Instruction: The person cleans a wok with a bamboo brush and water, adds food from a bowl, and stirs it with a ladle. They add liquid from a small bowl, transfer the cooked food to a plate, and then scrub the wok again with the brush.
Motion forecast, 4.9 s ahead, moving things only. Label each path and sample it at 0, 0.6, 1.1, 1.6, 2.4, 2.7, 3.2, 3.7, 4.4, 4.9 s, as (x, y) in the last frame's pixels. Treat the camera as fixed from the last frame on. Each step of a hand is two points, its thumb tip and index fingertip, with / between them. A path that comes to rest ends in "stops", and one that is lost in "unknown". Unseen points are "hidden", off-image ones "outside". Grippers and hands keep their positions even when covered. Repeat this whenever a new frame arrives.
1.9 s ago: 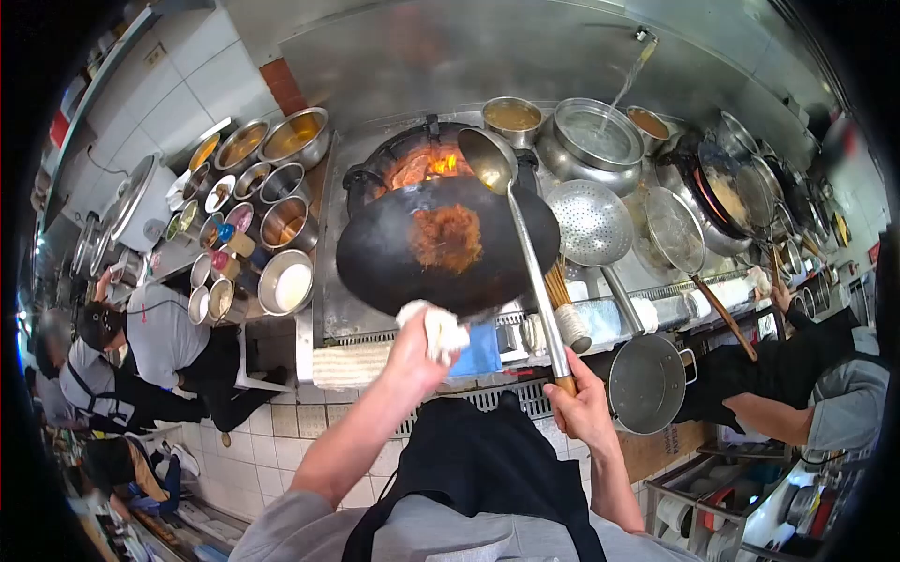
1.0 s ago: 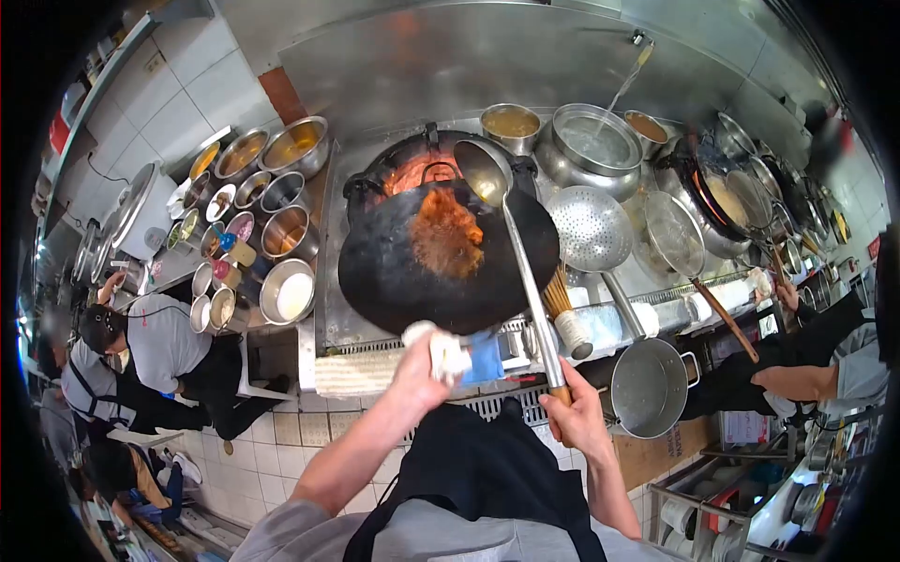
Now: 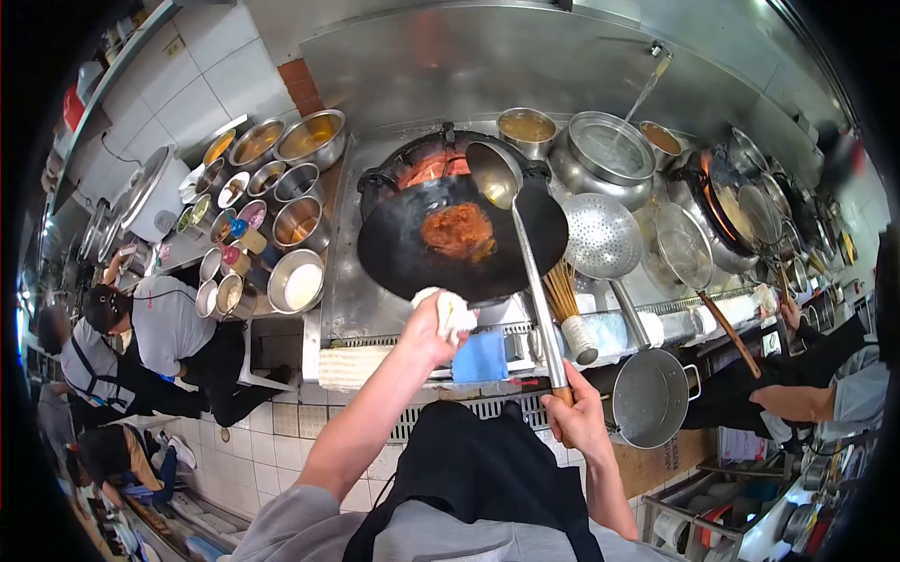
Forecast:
black wok: (461, 239) (461, 229) (459, 247) (457, 252) (455, 243) (458, 252) (460, 213) (482, 244) (451, 227) (416, 198)
long metal ladle with wooden grip: (529, 256) (537, 246) (530, 253) (532, 247) (540, 238) (541, 241) (545, 244) (543, 256) (494, 201) (294, 148)
white cloth: (449, 313) (451, 317) (451, 353) (445, 362) (438, 316) (441, 359) (443, 296) (466, 331) (434, 316) (420, 287)
left hand: (448, 297)/(454, 300) (451, 307)/(456, 309) (454, 335)/(456, 335) (446, 330)/(452, 333) (441, 294)/(448, 299) (446, 331)/(449, 333) (444, 277)/(449, 282) (465, 309)/(472, 311) (436, 306)/(439, 309) (423, 277)/(425, 276)
right hand: (545, 401)/(557, 358) (548, 399)/(562, 355) (544, 401)/(558, 358) (545, 398)/(558, 355) (552, 390)/(565, 347) (551, 395)/(564, 352) (558, 398)/(571, 353) (571, 406)/(578, 365) (525, 347)/(534, 303) (316, 190)/(320, 183)

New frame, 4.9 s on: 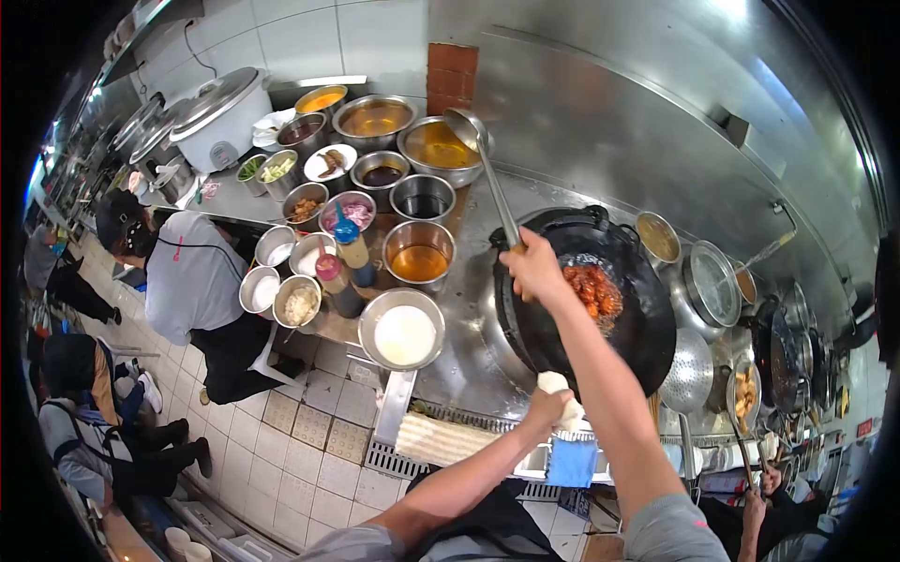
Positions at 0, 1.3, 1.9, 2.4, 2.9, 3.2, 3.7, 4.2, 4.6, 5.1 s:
black wok: (591, 306) (609, 387) (608, 385) (596, 465) outside outside outside outside outside outside
long metal ladle with wooden grip: (494, 185) (691, 389) (654, 453) (610, 524) outside outside hidden hidden hidden outside
white cloth: (564, 400) (541, 474) (532, 477) (494, 527) outside outside outside outside outside outside
left hand: (573, 392)/(572, 390) (557, 455)/(564, 454) (543, 470)/(543, 461) (510, 522)/(509, 518) outside outside outside outside outside outside
right hand: (508, 258)/(511, 249) (632, 529)/(649, 490) (616, 524)/(621, 503) outside outside outside unknown

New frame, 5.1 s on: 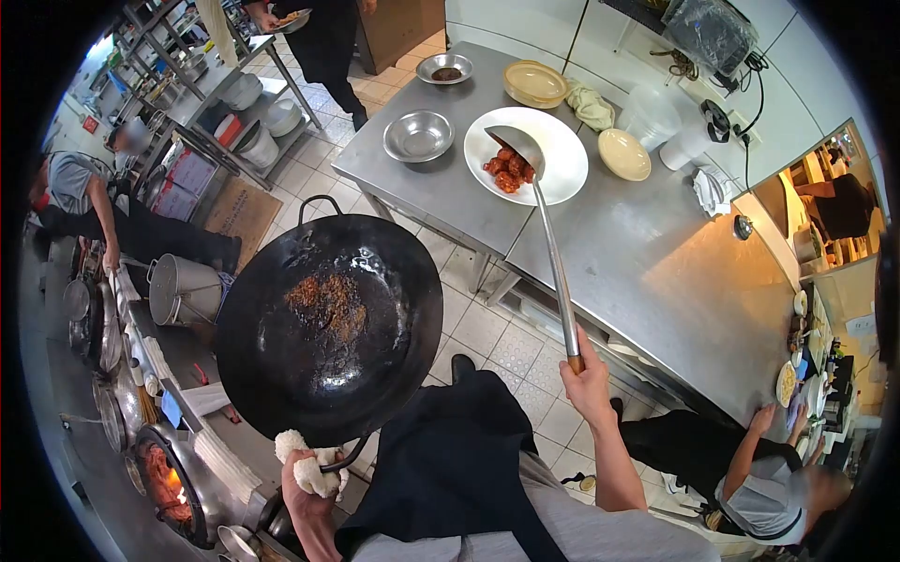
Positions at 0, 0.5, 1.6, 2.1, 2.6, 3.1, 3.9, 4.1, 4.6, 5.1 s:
black wok: (329, 329) (336, 329) (309, 333) (304, 332) (337, 327) (326, 326) (313, 342) (307, 344) (233, 398) (189, 488)
long metal ladle with wooden grip: (550, 239) (556, 234) (407, 304) (350, 347) (359, 382) (525, 268) (563, 228) (567, 229) (523, 224) (252, 280)
white cloth: (309, 465) (316, 464) (303, 450) (304, 431) (323, 418) (304, 433) (300, 451) (295, 455) (247, 513) (216, 528)
left hand: (305, 452)/(308, 447) (310, 449)/(315, 441) (304, 438)/(304, 433) (304, 419)/(302, 413) (318, 405)/(322, 406) (303, 417)/(303, 421) (298, 434)/(298, 435) (293, 439)/(292, 441) (233, 497)/(251, 495) (206, 523)/(207, 522)
right hand: (565, 364)/(578, 324) (560, 362)/(576, 326) (484, 414)/(477, 364) (431, 415)/(418, 378) (467, 430)/(441, 416) (568, 427)/(564, 371) (581, 372)/(597, 324) (583, 377)/(599, 329) (577, 350)/(542, 324) (308, 319)/(292, 329)

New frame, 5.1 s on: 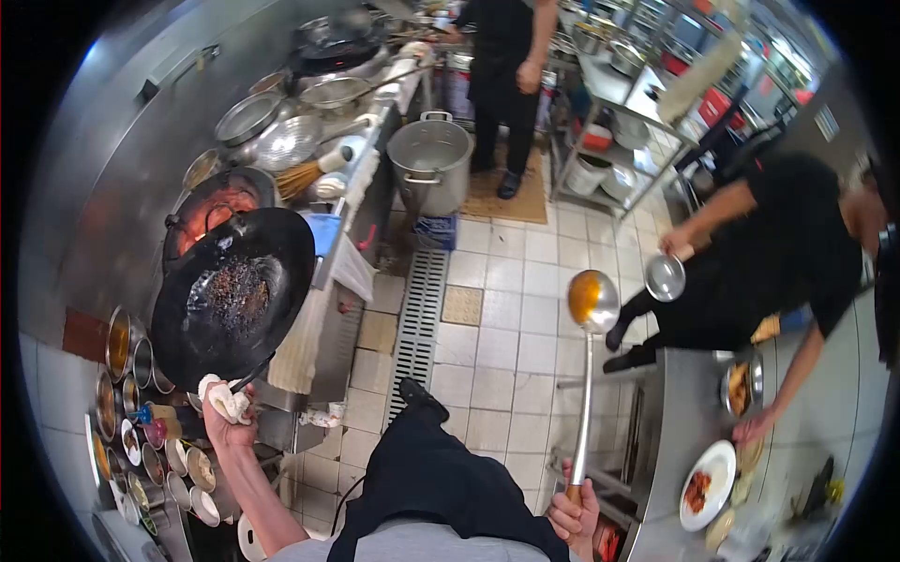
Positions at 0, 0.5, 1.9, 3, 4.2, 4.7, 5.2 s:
black wok: (233, 299) (227, 269) (221, 237) stops
long metal ladle with wooden grip: (586, 384) (300, 155) (255, 95) (272, 89) (268, 90) (262, 96) (252, 151)
white cloth: (225, 399) (231, 326) (313, 296) (351, 280) (344, 292) (322, 264) (311, 259)
left hand: (220, 380)/(223, 383) (226, 314)/(226, 317) (301, 288)/(304, 297) (338, 274)/(340, 284) (332, 285)/(333, 295) (312, 258)/(313, 265) (301, 256)/(304, 256)
right hand: (589, 481)/(567, 463) (362, 213)/(338, 216) (275, 96)/(282, 96) (290, 97)/(291, 98) (290, 101)/(287, 102) (311, 82)/(294, 93) (306, 148)/(291, 148)

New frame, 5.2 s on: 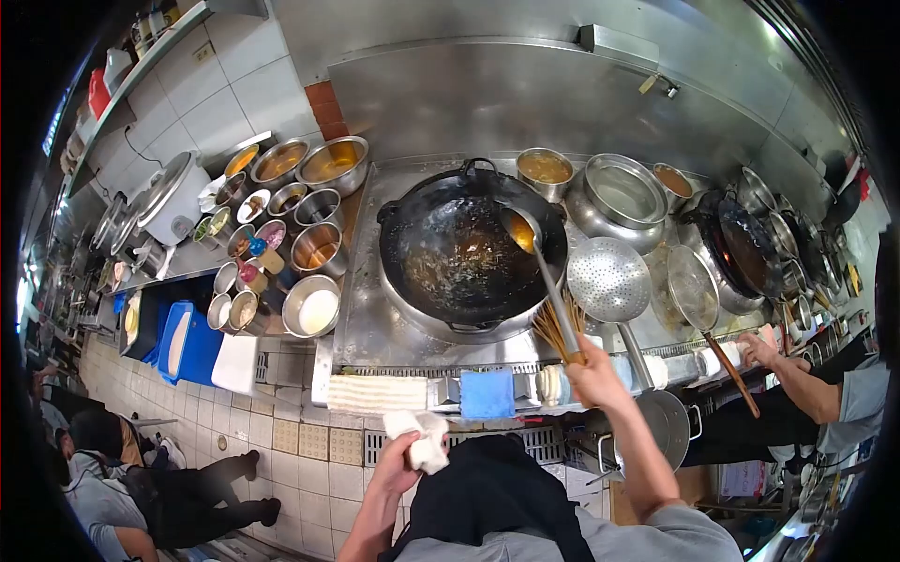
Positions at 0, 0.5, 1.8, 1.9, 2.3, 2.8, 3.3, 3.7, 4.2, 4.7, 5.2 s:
long metal ladle with wooden grip: (548, 281) (449, 315) (444, 320) (442, 319) (454, 315) (453, 305) (445, 308) (458, 309) (452, 322) stops
white cloth: (420, 438) (416, 373) (417, 374) (417, 372) (418, 359) (402, 349) (413, 350) (405, 340) (396, 348) (432, 387) (405, 360)
bamboo wok brush: (560, 334) (560, 334) (491, 263) (498, 257) (490, 259) (479, 260) (494, 259) (478, 248) (472, 269) (497, 283) (471, 261)
left hand: (415, 433)/(430, 419) (399, 360)/(433, 348) (419, 374)/(422, 362) (427, 376)/(427, 362) (413, 355)/(431, 349) (389, 335)/(421, 330) (415, 350)/(425, 342) (397, 325)/(430, 323) (385, 330)/(421, 326) (441, 392)/(439, 371) (399, 351)/(425, 345)
right hand: (567, 370)/(572, 333) (504, 376)/(507, 355) (526, 282)/(518, 266) (532, 277)/(525, 262) (527, 274)/(525, 267) (512, 266)/(512, 261) (525, 275)/(524, 270) (508, 275)/(508, 274) (507, 281)/(510, 282) (532, 298)/(531, 293) (503, 289)/(503, 288)

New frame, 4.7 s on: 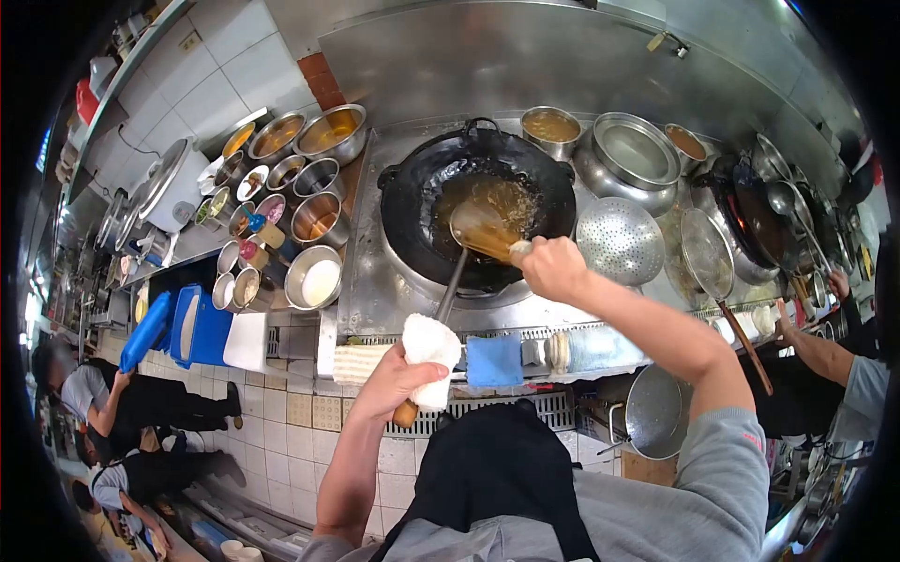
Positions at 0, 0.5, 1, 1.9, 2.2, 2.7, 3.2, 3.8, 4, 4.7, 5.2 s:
long metal ladle with wooden grip: (450, 292) (449, 290) (442, 288) (429, 295) (421, 311) (420, 317) (419, 310) (417, 308) (416, 315) (429, 301) (609, 286)
white cloth: (430, 357) (400, 330) (386, 316) (398, 391) (403, 416) (405, 419) (400, 419) (399, 411) (401, 420) (406, 426) (586, 370)
bamboo wok brush: (501, 244) (473, 222) (484, 207) (532, 199) (554, 212) (509, 234) (530, 226) (494, 209) (524, 219) (547, 233) (689, 303)
left hand: (439, 363)/(438, 340) (393, 321)/(421, 312) (376, 299)/(412, 293) (402, 412)/(404, 368) (405, 433)/(405, 392) (410, 435)/(408, 395) (407, 434)/(402, 397) (386, 423)/(395, 388) (402, 430)/(402, 395) (416, 439)/(407, 402) (586, 389)/(586, 348)
right hand: (538, 260)/(536, 254) (506, 251)/(506, 249) (506, 241)/(506, 237) (561, 244)/(567, 224) (583, 241)/(587, 229) (558, 251)/(562, 238) (562, 240)/(568, 228) (535, 235)/(541, 219) (553, 230)/(558, 220) (583, 257)/(583, 248) (688, 345)/(688, 333)

